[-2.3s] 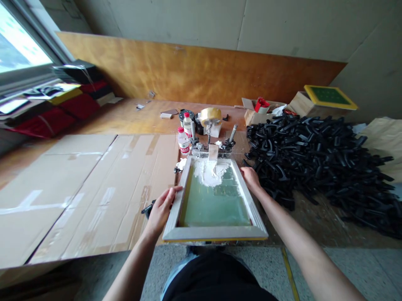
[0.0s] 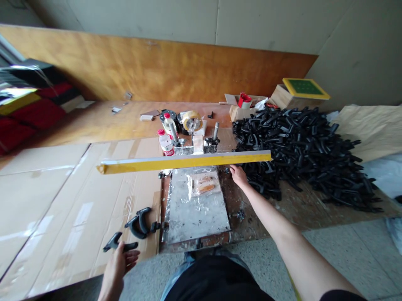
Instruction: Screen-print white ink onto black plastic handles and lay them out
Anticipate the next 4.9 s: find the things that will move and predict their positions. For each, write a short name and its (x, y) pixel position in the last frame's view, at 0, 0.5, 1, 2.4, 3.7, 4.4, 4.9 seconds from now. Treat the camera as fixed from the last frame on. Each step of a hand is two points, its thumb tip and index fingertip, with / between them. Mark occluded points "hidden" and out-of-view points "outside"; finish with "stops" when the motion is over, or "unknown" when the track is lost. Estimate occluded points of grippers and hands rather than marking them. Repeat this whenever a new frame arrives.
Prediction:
screen-printing frame with green mesh: (187, 161) (187, 161) (197, 193) (201, 182) (222, 151) (207, 153) (202, 201)
black plastic handle: (232, 170) (206, 180) hidden hidden hidden hidden (108, 248)
black plastic handle: hidden hidden hidden hidden (238, 172) (199, 183) hidden
right hand: (231, 169)/(230, 168) (211, 183)/(208, 180) (222, 169)/(223, 170) (219, 148)/(218, 143) (236, 181)/(235, 168) (193, 195)/(190, 182) (216, 158)/(216, 149)

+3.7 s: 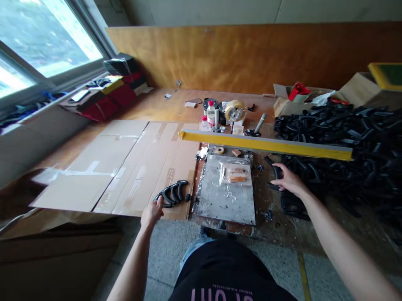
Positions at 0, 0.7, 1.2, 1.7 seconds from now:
screen-printing frame with green mesh: (261, 145) (245, 145) (229, 189) (228, 189)
small wooden squeegee: (238, 130) (238, 130) (238, 130) (236, 166)
black plastic handle: (275, 171) (233, 172) hidden hidden
right hand: (270, 180)/(271, 167) (224, 181)/(223, 169) (253, 151)/(256, 141) (234, 173)/(233, 175)

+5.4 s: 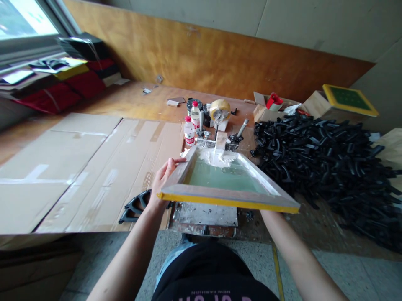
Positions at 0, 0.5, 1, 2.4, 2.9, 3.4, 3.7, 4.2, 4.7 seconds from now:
screen-printing frame with green mesh: (223, 177) (212, 191) (213, 191) (236, 145) stops
small wooden squeegee: (221, 140) (220, 155) (217, 174) hidden (219, 136) stops
black plastic handle: (138, 206) (138, 206) (138, 206) (138, 206) (129, 202) (124, 189) (123, 189) (121, 184) (123, 182)
black plastic handle: (145, 201) (145, 201) (145, 201) (145, 201) (139, 194) (134, 185) (132, 186) (132, 184) (133, 182)
black plastic handle: (131, 212) (131, 212) (131, 212) (131, 212) (131, 212) (123, 192) (122, 192) (120, 186) (119, 184)
black plastic handle: (126, 218) (126, 218) (126, 218) (126, 218) (126, 218) (117, 196) (114, 193) (114, 188) (111, 187)
black plastic handle: hidden hidden hidden (147, 223) (107, 227) (95, 202) (92, 199) (92, 190) (93, 188)
left hand: (172, 161)/(184, 164) (187, 190)/(185, 184) (187, 191)/(185, 186) (148, 217)/(160, 223) (120, 219)/(129, 229) (120, 203)/(120, 199) (116, 197)/(117, 194) (127, 198)/(121, 191) (135, 193)/(128, 188)

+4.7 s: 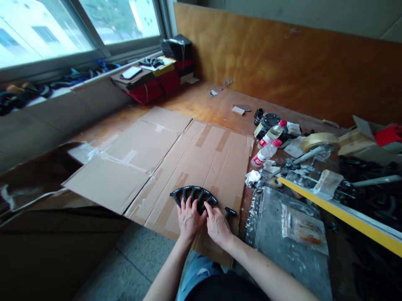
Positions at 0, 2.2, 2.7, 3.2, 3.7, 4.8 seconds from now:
screen-printing frame with green mesh: (342, 216) (342, 216) (342, 216) (342, 216) (342, 216) (392, 277)
black plastic handle: (201, 198) (213, 130) stops
black plastic handle: (209, 201) (220, 132) stops
black plastic handle: (193, 195) (208, 128) stops
black plastic handle: (185, 194) (203, 127) stops
black plastic handle: (177, 196) (197, 126) stops
black plastic handle: hidden (387, 296) (351, 265) (383, 274) (308, 229) hidden
right hand: (210, 217)/(205, 203) outside (373, 287)/(367, 284) (385, 270)/(381, 255) (297, 246)/(295, 229) unknown

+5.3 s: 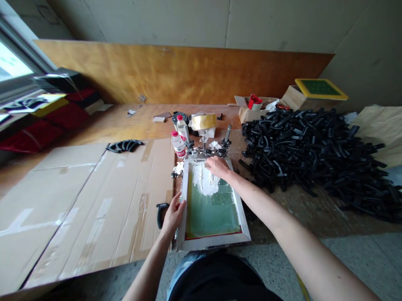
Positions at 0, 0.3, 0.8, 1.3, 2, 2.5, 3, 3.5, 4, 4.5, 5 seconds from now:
screen-printing frame with green mesh: (212, 203) (210, 202) (211, 202) (212, 172) (208, 162) (208, 162) (213, 167) (212, 187) (211, 201) (212, 203) (213, 165)
small wooden squeegee: (209, 164) (210, 176) (213, 184) (209, 147) (209, 147) (209, 147) (209, 147) (209, 147) (212, 180) (208, 161) (213, 148)
black plastic handle: hidden hidden hidden hidden (249, 182) (222, 180) (210, 183) hidden hidden hidden (214, 183)
left hand: (185, 201)/(181, 194) (185, 200)/(183, 195) (185, 200)/(182, 195) (167, 169)/(176, 165) (154, 216)/(156, 228) unknown
right hand: (208, 167)/(208, 164) (215, 178)/(212, 178) (212, 187)/(211, 187) (235, 155)/(234, 153) (244, 184)/(244, 184) (228, 185)/(223, 181) (206, 192)/(205, 182) (230, 160)/(231, 150) (213, 186)/(214, 188) (208, 166)/(206, 156) (221, 182)/(221, 176)

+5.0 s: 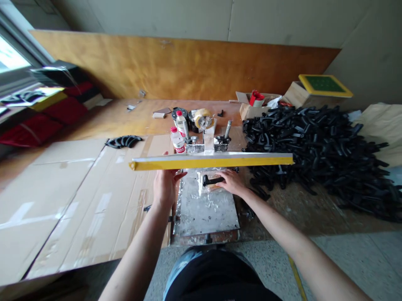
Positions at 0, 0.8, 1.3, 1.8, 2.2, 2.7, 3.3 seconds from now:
screen-printing frame with green mesh: (212, 161) (202, 160) (209, 158) (211, 198) (211, 199) (210, 198) (216, 158)
small wooden squeegee: (209, 143) (209, 143) (209, 143) (209, 143) (206, 164) (207, 183) (207, 141)
black plastic handle: (212, 180) hidden hidden (137, 221) stops
black plastic handle: hidden (248, 191) (210, 181) hidden hidden hidden (211, 180)
right hand: (220, 179)/(220, 173) (250, 181)/(246, 177) (211, 181)/(218, 174) (237, 161)/(235, 157) (206, 168)/(205, 166) (210, 185)/(209, 186) (235, 150)/(234, 150)

